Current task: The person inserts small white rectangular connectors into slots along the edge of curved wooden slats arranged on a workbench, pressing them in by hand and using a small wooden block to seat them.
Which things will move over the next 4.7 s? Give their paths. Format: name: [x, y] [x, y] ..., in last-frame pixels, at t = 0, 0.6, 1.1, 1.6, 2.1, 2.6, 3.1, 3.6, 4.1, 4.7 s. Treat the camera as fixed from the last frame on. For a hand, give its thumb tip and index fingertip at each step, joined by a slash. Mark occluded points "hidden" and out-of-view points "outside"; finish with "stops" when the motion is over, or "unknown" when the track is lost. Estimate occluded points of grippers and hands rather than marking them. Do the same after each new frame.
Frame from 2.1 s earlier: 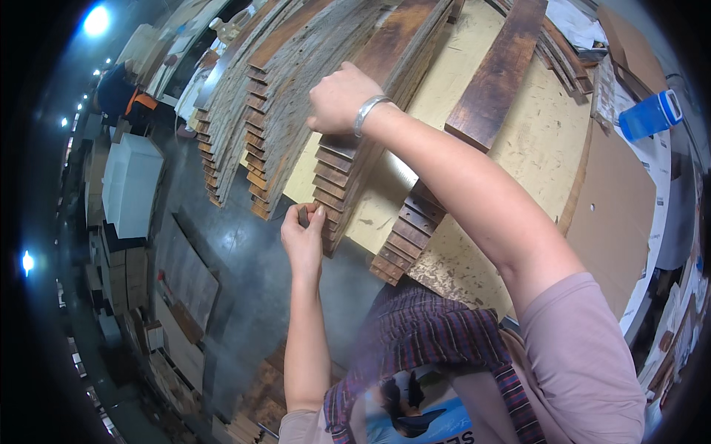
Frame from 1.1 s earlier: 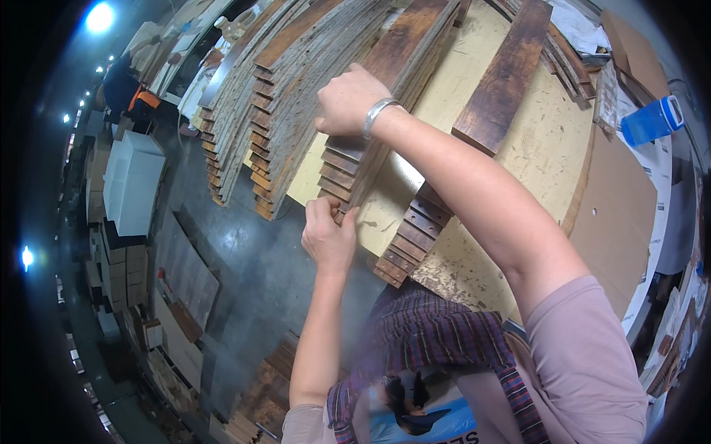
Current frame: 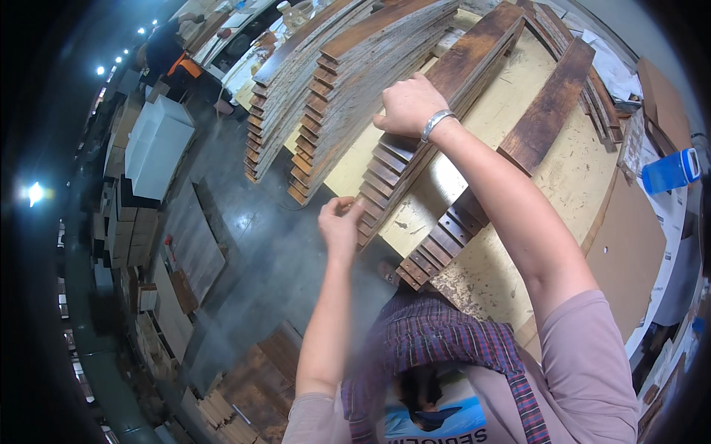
small brown hand-held block: [352, 204] [333, 208] [349, 205] [351, 208] [365, 232] [337, 219] [336, 211] [344, 220] stops
left hand: [362, 202]/[355, 202] [342, 210]/[343, 205] [347, 209]/[343, 208] [358, 214]/[354, 217] [361, 230]/[357, 231] [348, 219]/[343, 223] [341, 206]/[344, 212] [345, 220]/[340, 224] stops

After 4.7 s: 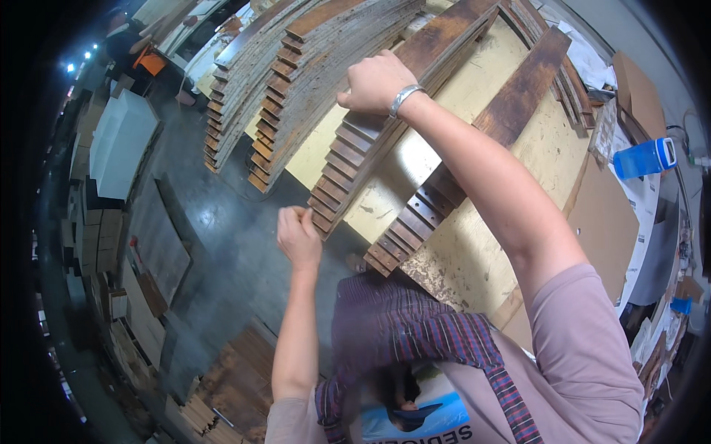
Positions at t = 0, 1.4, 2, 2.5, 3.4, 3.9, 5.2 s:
small brown hand-held block: [308, 211] [310, 203] [297, 210] [309, 203] [324, 223] [312, 221] [315, 224]
left hand: [309, 211]/[303, 216] [313, 202]/[313, 211] [302, 209]/[303, 212] [307, 209]/[307, 204] [320, 225]/[318, 221] [316, 228]/[314, 224] [323, 218]/[320, 224]

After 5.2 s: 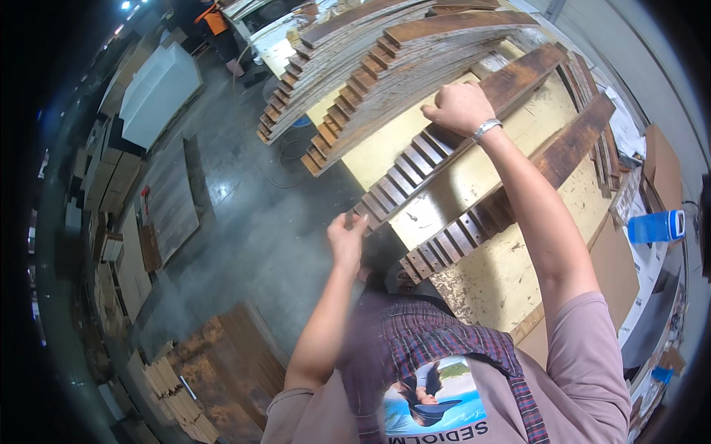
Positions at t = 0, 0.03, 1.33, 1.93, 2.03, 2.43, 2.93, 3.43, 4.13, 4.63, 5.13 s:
small brown hand-held block: [355, 219] [358, 218] hidden [335, 257] [348, 250] [387, 229] hidden hidden [425, 225] [494, 175] [500, 172]
stack of curved wooden slats: [542, 178] [542, 178] [542, 178] [542, 178] [542, 178] [542, 178] [536, 186] [517, 198] [549, 199] [538, 188] [538, 190]
left hand: [365, 216]/[361, 220] [366, 216]/[362, 221] [342, 258]/[340, 259] [338, 259]/[346, 252] [350, 253]/[358, 247] [387, 232]/[395, 235] [402, 236]/[406, 243] [386, 242]/[389, 249] [424, 227]/[431, 220] [487, 180]/[487, 176] [497, 178]/[495, 181]
right hand: [429, 110]/[448, 114] [430, 111]/[449, 115] [419, 113]/[439, 115] [458, 186]/[466, 180] [505, 169]/[512, 164] [509, 233]/[520, 225] [406, 262]/[427, 255] [386, 267]/[406, 257] [540, 152]/[540, 145] [519, 138]/[521, 153] [522, 139]/[523, 153]

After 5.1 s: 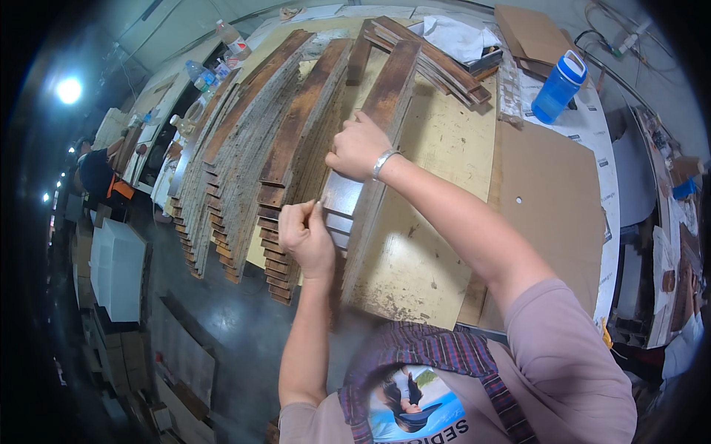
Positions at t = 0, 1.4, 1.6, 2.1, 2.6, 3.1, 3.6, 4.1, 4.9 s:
small brown hand-held block: [320, 202] [322, 216] [339, 221] [322, 218] [315, 218] [328, 238] [339, 240] [318, 235] [310, 242]
left hand: [322, 208]/[320, 213] [322, 216]/[319, 220] [328, 221]/[325, 227] [325, 220]/[322, 224] [318, 226]/[316, 229] [323, 236]/[321, 239] [329, 240]/[326, 245] [317, 239]/[313, 243] [306, 248]/[304, 251]
right hand: [334, 154]/[350, 160] [334, 155]/[350, 159] [333, 154]/[351, 159] [333, 154]/[350, 158] [333, 153]/[350, 158] [333, 154]/[349, 158] [333, 154]/[349, 157] [333, 155]/[350, 158] [323, 173]/[331, 156]

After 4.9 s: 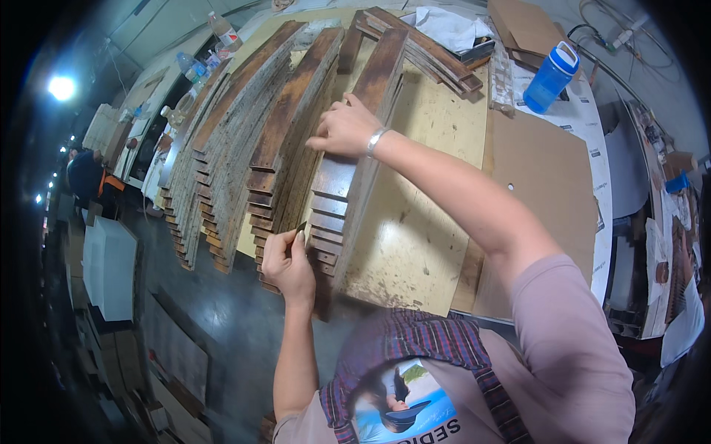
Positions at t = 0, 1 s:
small brown hand-held block: [301, 228] [284, 254]
left hand: [297, 233]/[296, 236] [286, 256]/[287, 256]
right hand: [315, 157]/[323, 141] [305, 221]/[286, 201]

